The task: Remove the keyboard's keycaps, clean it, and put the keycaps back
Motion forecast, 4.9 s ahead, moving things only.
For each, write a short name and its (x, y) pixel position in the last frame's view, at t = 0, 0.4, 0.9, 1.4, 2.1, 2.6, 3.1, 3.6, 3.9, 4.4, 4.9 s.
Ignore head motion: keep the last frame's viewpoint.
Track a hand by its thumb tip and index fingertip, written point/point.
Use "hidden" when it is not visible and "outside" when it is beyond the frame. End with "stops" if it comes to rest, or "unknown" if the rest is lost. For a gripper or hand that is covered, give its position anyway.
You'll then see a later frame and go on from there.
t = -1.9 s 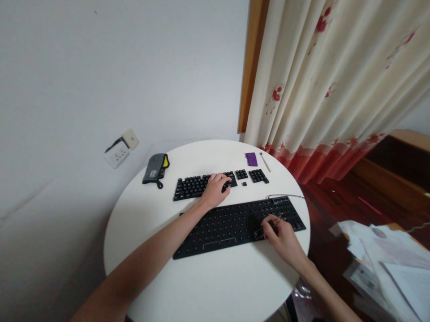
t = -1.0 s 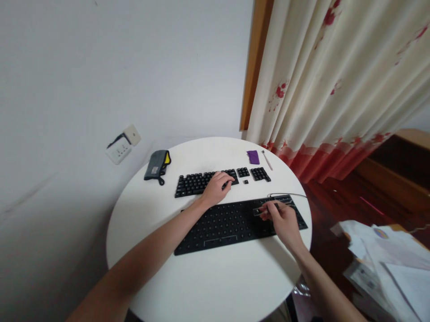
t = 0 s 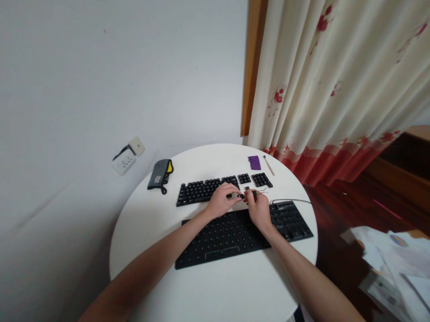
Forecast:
wire keycap puller: (255, 194) (261, 192) (264, 192) (264, 193) (286, 228) (278, 235) (283, 213) (256, 195) (255, 199) (266, 195) (265, 195)
black keycap: (241, 196) (238, 191) (233, 193) stops
black keycap: hidden hidden hidden hidden hidden hidden (264, 216) (242, 199) (243, 203) (240, 191) (239, 192)
left hand: (243, 199)/(243, 196) (244, 195)/(245, 192) (237, 196)/(237, 191) (237, 196)/(237, 181) (248, 212)/(251, 214) (246, 213)/(249, 215) (247, 209)/(250, 205) (242, 203)/(241, 198) (243, 207)/(245, 203) (241, 193)/(243, 192) (242, 194)/(244, 191)
right hand: (249, 190)/(243, 198) (256, 187)/(250, 192) (260, 186)/(253, 190) (258, 187)/(253, 190) (277, 224)/(279, 231) (271, 233)/(270, 239) (273, 207)/(270, 213) (247, 192)/(243, 195) (249, 195)/(245, 198) (261, 189)/(254, 193) (260, 190)/(254, 194)

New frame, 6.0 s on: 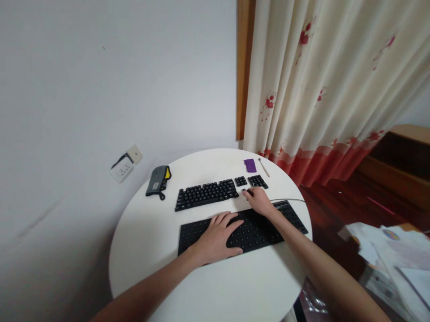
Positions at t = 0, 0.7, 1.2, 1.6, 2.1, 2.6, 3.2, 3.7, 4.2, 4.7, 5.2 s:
wire keycap puller: (251, 192) (253, 187) (277, 200) (277, 232) (275, 234) (279, 231) (263, 216) (269, 213) (268, 215) (269, 215) (289, 226)
black keyboard: (243, 233) (243, 232) (233, 233) stops
black keycap: hidden hidden hidden hidden hidden hidden (250, 218) (242, 201) (240, 191) stops
left hand: (239, 252)/(245, 222) (241, 267)/(246, 222) (236, 246)/(240, 215) (254, 232)/(263, 234) (250, 230)/(262, 235) (257, 234)/(263, 234) (252, 222)/(255, 218) (245, 203)/(247, 199) (242, 195)/(243, 193) (243, 196)/(242, 193) (247, 199)/(246, 197)
right hand: (244, 192)/(246, 200) (246, 186)/(246, 194) (269, 198)/(267, 203) (270, 229)/(268, 235) (267, 231)/(264, 236) (271, 228)/(270, 237) (257, 212)/(250, 214) (262, 206)/(255, 211) (262, 208)/(256, 214) (263, 209)/(257, 215) (279, 220)/(274, 225)

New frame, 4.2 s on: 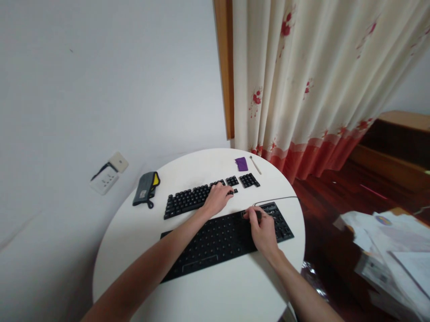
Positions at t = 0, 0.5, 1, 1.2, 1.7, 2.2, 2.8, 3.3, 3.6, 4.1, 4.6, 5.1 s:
wire keycap puller: (258, 216) (260, 216) (280, 226) (273, 233) (274, 233) (274, 232) (261, 219) (267, 220) stops
black keycap: hidden hidden hidden hidden hidden (261, 238) (247, 222) (242, 192) (258, 191) (270, 191) (252, 184) (233, 191)
left hand: (233, 196)/(234, 194) (235, 197)/(234, 194) (237, 200)/(236, 198) (245, 218)/(248, 222) (249, 227)/(254, 228) (260, 245)/(260, 232) (247, 225)/(251, 221) (238, 195)/(243, 192) (242, 192)/(244, 189) (270, 195)/(273, 195) (252, 186)/(255, 184) (237, 195)/(238, 192)
right hand: (252, 209)/(246, 216) (252, 210)/(247, 217) (270, 220)/(265, 225) (265, 229)/(261, 236) (266, 228)/(263, 237) (263, 227)/(260, 233) (253, 214)/(247, 216) (260, 214)/(252, 217) (260, 214)/(253, 216) (259, 215)/(251, 218) stops

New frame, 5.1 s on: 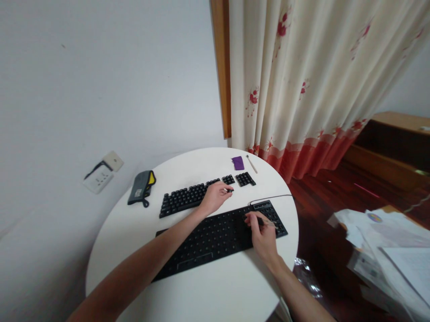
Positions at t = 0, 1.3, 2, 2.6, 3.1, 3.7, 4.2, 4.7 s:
wire keycap puller: (260, 221) (281, 221) (263, 232) (276, 225) (257, 219) (264, 215) (264, 226) (262, 226)
black keycap: hidden hidden hidden hidden (244, 221) (241, 208) (236, 190) (235, 191)
left hand: (233, 194)/(234, 191) (234, 195)/(233, 182) (248, 231)/(255, 229) (247, 232)/(253, 229) (246, 224)/(248, 222) (239, 210)/(241, 206) (238, 191)/(240, 192) (235, 195)/(239, 183)
right hand: (253, 215)/(245, 218) (273, 215)/(265, 218) (257, 229)/(258, 235) (267, 220)/(264, 230) (251, 213)/(245, 215) (257, 210)/(251, 213) (258, 219)/(251, 222) (256, 220)/(250, 223)

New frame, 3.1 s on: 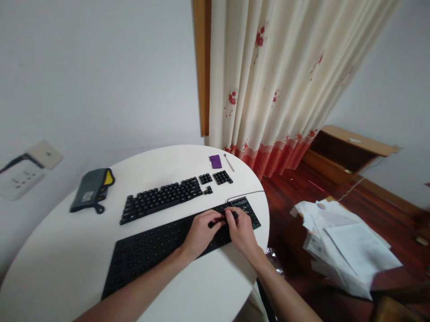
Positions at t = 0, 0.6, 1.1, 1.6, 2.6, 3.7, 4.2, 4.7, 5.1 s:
wire keycap puller: (234, 216) (241, 211) (241, 221) (240, 222) (240, 222) (262, 217) (265, 217) (248, 223) (255, 219)
black keycap: (222, 218) (219, 206) (214, 189) stops
left hand: (224, 222)/(226, 220) (218, 208)/(220, 204) (216, 190)/(218, 191) (213, 194)/(217, 182) (216, 191)/(215, 190) (249, 237)/(246, 226) (250, 239)/(245, 228) (245, 235)/(243, 229) (247, 236)/(246, 228)
right hand: (229, 210)/(223, 213) (235, 206)/(229, 211) (236, 216)/(229, 219) (234, 216)/(228, 220) (234, 216)/(228, 221) (254, 214)/(253, 222) (254, 215)/(254, 224) (244, 220)/(245, 229) (247, 218)/(247, 229)

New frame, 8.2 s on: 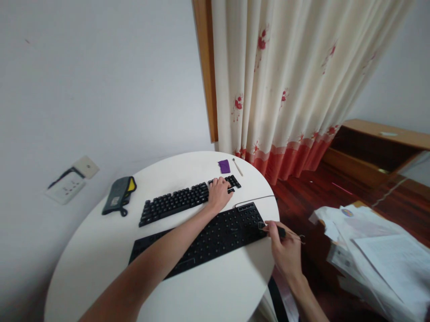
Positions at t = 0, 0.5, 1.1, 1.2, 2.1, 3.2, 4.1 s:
wire keycap puller: (281, 232) (285, 231) (264, 231) (264, 232) (265, 235) (270, 234) (246, 194)
left hand: (232, 192)/(230, 188) (233, 190)/(228, 183) (242, 224)/(246, 223) (243, 232)/(247, 228) stops
right hand: (271, 224)/(265, 227) (275, 223)/(269, 226) (258, 231)/(261, 232) (258, 232)/(261, 234) (261, 234)/(263, 234) (263, 237)/(261, 232) (243, 199)/(243, 196)

